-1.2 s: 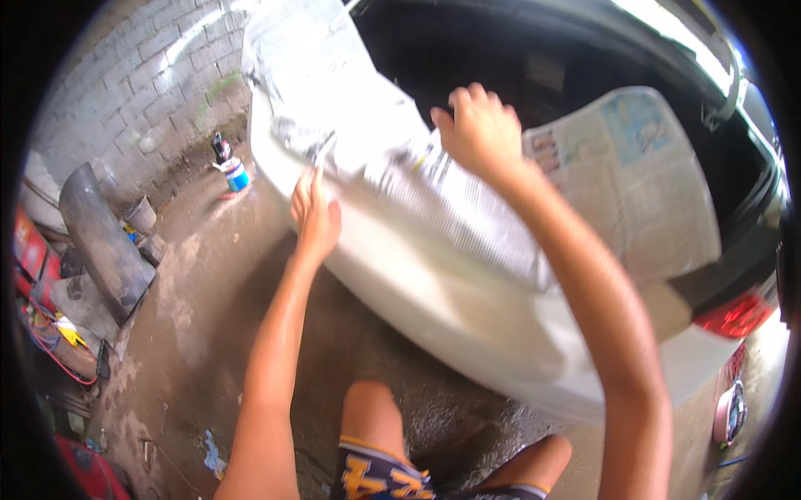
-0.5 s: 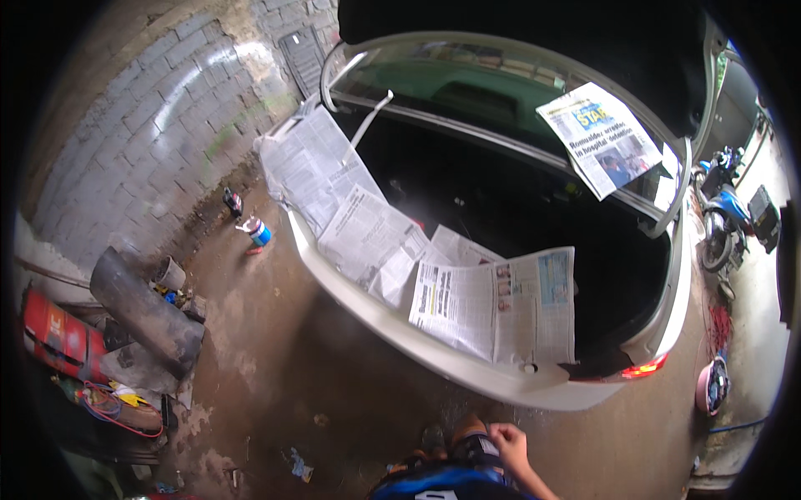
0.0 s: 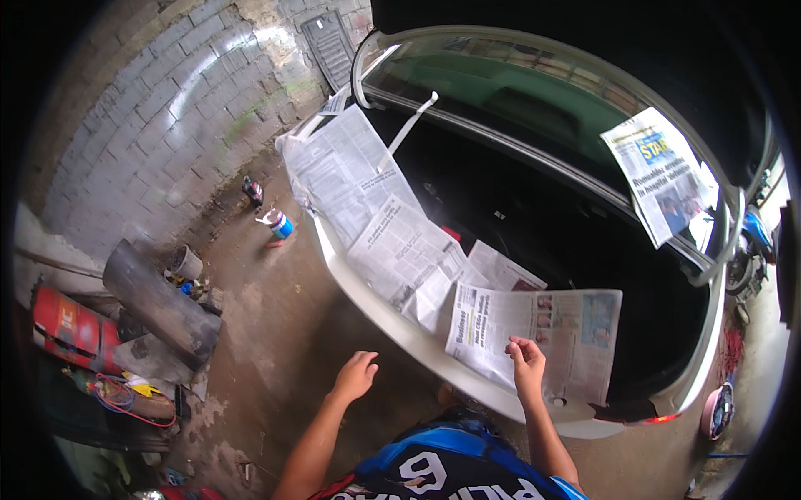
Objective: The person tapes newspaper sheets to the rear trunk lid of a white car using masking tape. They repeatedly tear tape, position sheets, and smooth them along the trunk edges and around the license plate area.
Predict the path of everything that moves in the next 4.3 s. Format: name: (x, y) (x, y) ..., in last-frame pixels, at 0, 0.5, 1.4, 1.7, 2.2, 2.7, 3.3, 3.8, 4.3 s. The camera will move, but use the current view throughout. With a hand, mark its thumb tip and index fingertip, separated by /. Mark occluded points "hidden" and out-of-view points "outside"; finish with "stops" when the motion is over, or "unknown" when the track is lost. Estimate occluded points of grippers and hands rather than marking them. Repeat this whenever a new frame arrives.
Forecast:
Business newspaper sheet with blue ad: (536, 337) (536, 337) (536, 337) (536, 337) (536, 337) (536, 337) (536, 337) (513, 386) (510, 385)
left hand: (374, 369)/(373, 357) (353, 345)/(354, 341) (327, 319)/(333, 327) (314, 306)/(311, 314) (308, 317)/(303, 318) (338, 344)/(343, 340) (584, 297)/(589, 266) (536, 395)/(550, 398) (542, 276)/(536, 275)
right hand: (511, 344)/(509, 341) (464, 275)/(463, 274) (454, 245)/(458, 241) (356, 268)/(358, 261) (375, 355)/(380, 352) (368, 448)/(373, 446) (495, 473)/(500, 471) (520, 450)/(521, 446) (539, 447)/(542, 442)

